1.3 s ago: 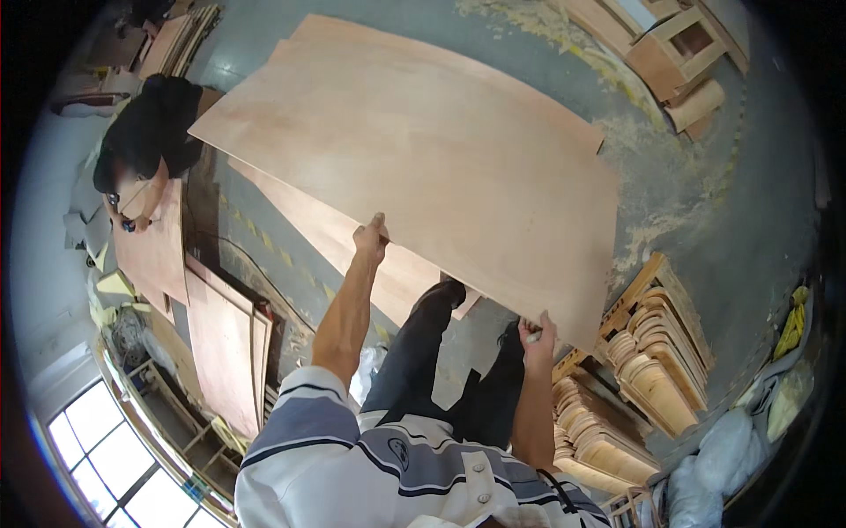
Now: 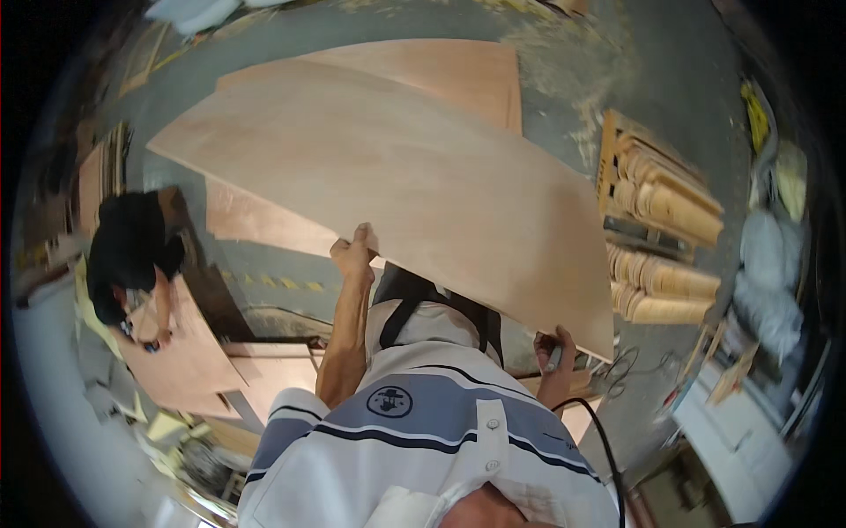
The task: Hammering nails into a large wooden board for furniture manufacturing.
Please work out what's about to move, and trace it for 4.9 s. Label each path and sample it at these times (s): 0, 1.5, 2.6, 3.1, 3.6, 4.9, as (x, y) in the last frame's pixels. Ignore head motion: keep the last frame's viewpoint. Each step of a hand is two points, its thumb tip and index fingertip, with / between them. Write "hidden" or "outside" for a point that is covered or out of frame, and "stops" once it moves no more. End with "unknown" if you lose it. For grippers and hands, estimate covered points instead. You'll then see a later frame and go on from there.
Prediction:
large plywood board: (410, 185) (427, 164) (471, 222) (501, 288) (525, 336) (501, 473)
green-headed claw hammer: (553, 356) (478, 261) (524, 320) (536, 394) (563, 433) outside
left hand: (363, 226)/(360, 237) (295, 76)/(307, 87) (353, 102)/(365, 110) (434, 204)/(443, 207) (516, 291)/(517, 287) (514, 502)/(516, 500)
right hand: (560, 331)/(560, 330) (497, 236)/(488, 238) (537, 304)/(534, 305) (552, 386)/(549, 383) (578, 429)/(578, 424) outside

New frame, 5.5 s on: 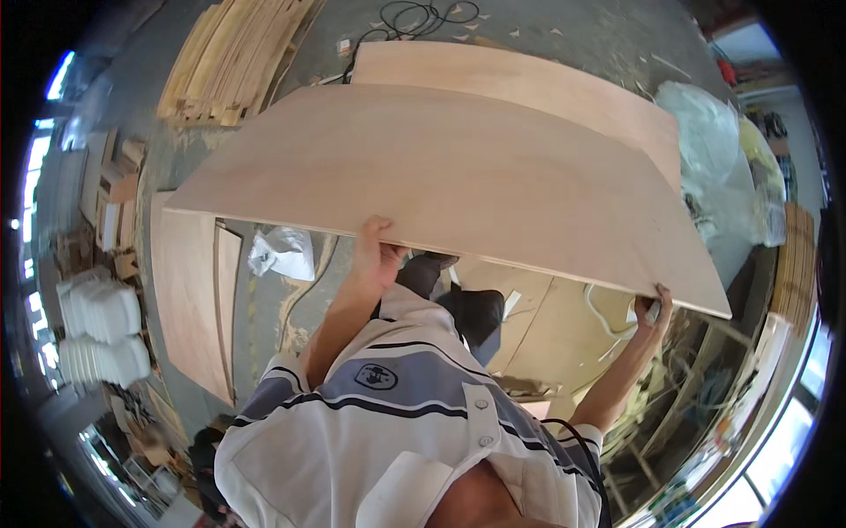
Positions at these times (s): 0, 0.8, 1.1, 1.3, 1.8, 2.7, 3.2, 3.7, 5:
large plywood board: (463, 178) (541, 152) (539, 151) (534, 150) (536, 153) (468, 134) stops
green-headed claw hammer: (652, 310) (671, 269) (658, 259) (654, 254) (646, 254) (559, 225) (452, 181) (436, 182) (428, 179)
left hand: (385, 219)/(388, 215) (514, 200)/(509, 198) (513, 201)/(506, 201) (500, 199)/(496, 198) (489, 205)/(487, 206) (387, 362)/(391, 369) (261, 265)/(263, 267) (271, 264)/(276, 267) (280, 268)/(280, 271)
right hand: (659, 285)/(659, 277) (672, 250)/(672, 245) (658, 244)/(657, 239) (652, 237)/(651, 234) (641, 237)/(638, 233) (556, 238)/(559, 247) (461, 179)/(455, 187) (439, 182)/(433, 188) (428, 182)/(426, 187)

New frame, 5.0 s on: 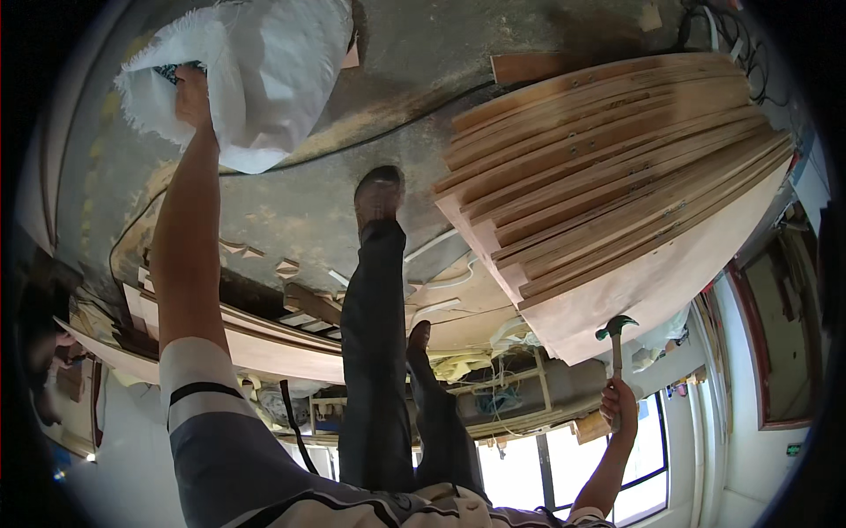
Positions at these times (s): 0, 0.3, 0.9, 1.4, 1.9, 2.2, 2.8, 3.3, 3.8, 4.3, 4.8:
green-headed claw hammer: (617, 356) (617, 352) (613, 351) (609, 354) (598, 365) (598, 391) (574, 417) (564, 402) (593, 366) (594, 358) (594, 366)
handful of silver nail fasteners: hidden hidden (120, 203) (582, 456) (640, 462) (640, 459) (621, 405) (595, 414) (593, 419) (674, 362) (652, 388)
left hand: (198, 80)/(194, 80) (195, 82)/(200, 81) (106, 166)/(105, 184) (650, 420)/(624, 435) (669, 456)/(658, 458) (661, 455)/(655, 456) (631, 399)/(630, 406) (605, 407)/(601, 414) (610, 412)/(598, 417) (677, 363)/(674, 357) (695, 255)/(695, 251)
right hand: (616, 378)/(613, 385) (618, 374)/(615, 382) (614, 362)/(610, 373) (598, 362)/(595, 373) (584, 374)/(574, 375) (583, 402)/(574, 399) (563, 423)/(558, 426) (559, 404)/(556, 407) (587, 368)/(584, 372) (586, 363)/(585, 367) (588, 376)/(588, 381)

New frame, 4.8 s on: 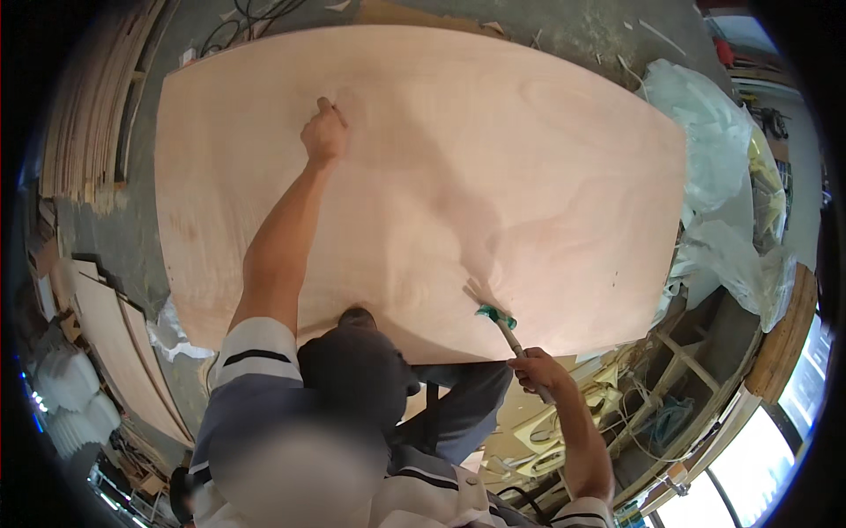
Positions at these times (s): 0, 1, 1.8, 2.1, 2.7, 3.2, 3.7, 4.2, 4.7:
green-headed claw hammer: (512, 341) (503, 334) (516, 351) (524, 351) (493, 330) (593, 385) (637, 309) (636, 301) (631, 302)
handful of silver nail fasteners: (276, 332) (287, 451) hidden hidden (363, 422) (365, 469) (464, 504) (541, 492) (539, 488)
left hand: (339, 111)/(331, 111) (268, 434)/(285, 446) (325, 340)/(319, 342) (332, 333)/(323, 332) (358, 409)/(360, 415) (363, 456)/(370, 460) (459, 492)/(469, 492) (539, 479)/(545, 481) (538, 473)/(543, 475)
right hand: (510, 363)/(523, 369) (509, 347)/(521, 347) (521, 375)/(527, 373) (529, 377)/(535, 373) (488, 358)/(495, 351) (578, 397)/(576, 398) (625, 320)/(622, 316) stops

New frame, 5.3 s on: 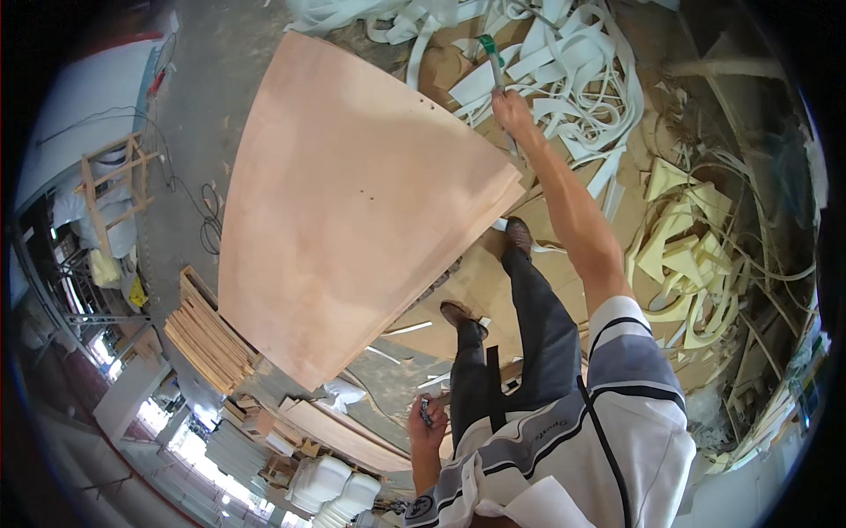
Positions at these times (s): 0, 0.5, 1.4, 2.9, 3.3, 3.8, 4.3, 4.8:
green-headed claw hammer: (498, 77) (452, 90) (542, 99) (472, 166) stops
handful of silver nail fasteners: (426, 411) (422, 407) (278, 149) (422, 88) (429, 94) (431, 91) (430, 86) (434, 83)
left hand: (418, 398)/(426, 400) (409, 395)/(419, 395) (270, 126)/(284, 127) (436, 90)/(437, 93) (443, 96)/(443, 93) stops
right hand: (493, 91)/(497, 108) (449, 107)/(460, 124) (541, 111)/(545, 120) (460, 179)/(459, 192) (460, 175)/(462, 188) (461, 176)/(469, 192) (458, 181)/(463, 195) (458, 182)/(462, 198)

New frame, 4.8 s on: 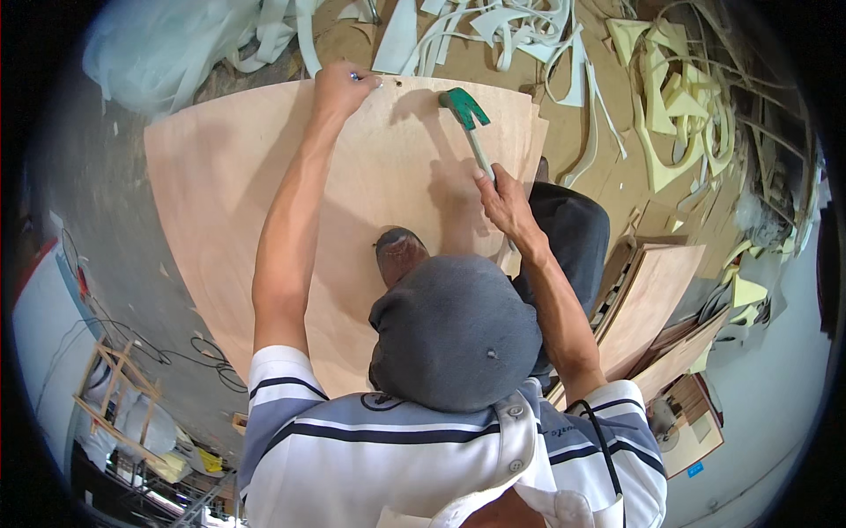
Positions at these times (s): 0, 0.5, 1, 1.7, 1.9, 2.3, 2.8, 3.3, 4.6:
green-headed claw hammer: (476, 145) (525, 23) outside outside (465, 54) (469, 179) (498, 182) (499, 183) (522, 28)
handful of silver nail fasteners: (354, 77) (292, 211) (272, 255) (282, 236) (290, 236) (340, 198) (362, 87) (374, 89) (303, 271)
single silver nail fastener: (378, 81) (358, 102) stops
single silver nail fastener: hidden hidden hidden hidden hidden hidden (393, 83) (399, 87) (379, 103)
left hand: (379, 82)/(369, 77) (281, 193)/(289, 187) (256, 234)/(262, 222) (261, 212)/(272, 203) (274, 210)/(283, 204) (336, 170)/(343, 164) (390, 81)/(388, 83) (397, 83)/(392, 81) (275, 238)/(293, 257)
right hand: (479, 174)/(490, 188) (536, 111)/(500, 148) outside/(455, 33) outside (440, 112)/(457, 112) (488, 205)/(495, 230) (514, 203)/(509, 236) (513, 203)/(510, 236) (530, 70)/(519, 111)

